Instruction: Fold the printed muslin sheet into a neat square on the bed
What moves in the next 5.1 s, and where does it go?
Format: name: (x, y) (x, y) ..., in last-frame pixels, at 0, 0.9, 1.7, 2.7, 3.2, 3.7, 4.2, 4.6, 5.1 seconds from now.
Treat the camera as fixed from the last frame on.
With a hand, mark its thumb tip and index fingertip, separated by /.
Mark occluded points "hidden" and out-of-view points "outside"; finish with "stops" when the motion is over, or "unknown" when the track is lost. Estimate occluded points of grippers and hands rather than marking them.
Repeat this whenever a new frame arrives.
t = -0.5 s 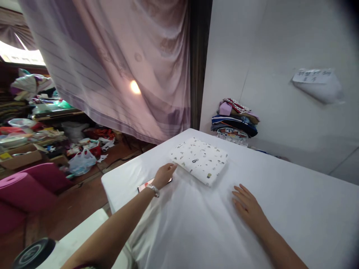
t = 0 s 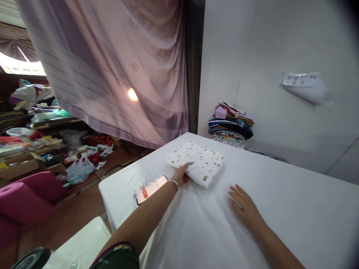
white muslin sheet with small mixed prints: (195, 161) (285, 263) (277, 229) (277, 224) (269, 227) outside outside outside outside
left hand: (189, 163)/(189, 169) (249, 186)/(258, 194) outside/(320, 263) (244, 175)/(246, 174) (219, 180)/(221, 178) (236, 239)/(226, 236) outside/(274, 268) outside unknown

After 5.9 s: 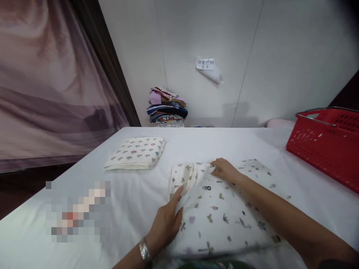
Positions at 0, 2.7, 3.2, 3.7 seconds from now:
white muslin sheet with small mixed prints: (223, 209) (287, 174) (255, 132) (213, 199)
left hand: (181, 210)/(182, 187) (205, 187)/(208, 178) (143, 96)/(147, 89) (143, 222)/(154, 221)

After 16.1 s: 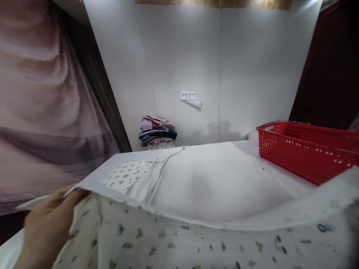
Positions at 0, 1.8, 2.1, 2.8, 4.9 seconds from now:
white muslin sheet with small mixed prints: hidden (197, 169) (196, 179) (196, 207) (204, 195)

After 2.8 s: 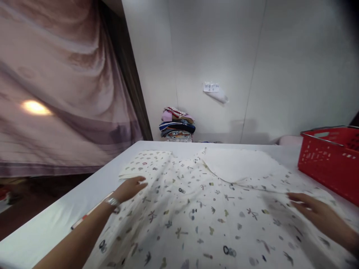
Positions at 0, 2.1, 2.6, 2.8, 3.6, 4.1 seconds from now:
white muslin sheet with small mixed prints: (208, 209) (217, 198) (220, 218) (223, 217) stops
left hand: (146, 184)/(146, 181) (172, 147)/(171, 147) (174, 179)/(174, 182) (172, 181)/(174, 185) (178, 189)/(183, 185) (172, 185)/(175, 192)
right hand: (293, 204)/(287, 199) (223, 220)/(218, 213) (189, 185)/(190, 173) (186, 190)/(189, 184) (184, 176)/(189, 182) (181, 179)/(187, 184)

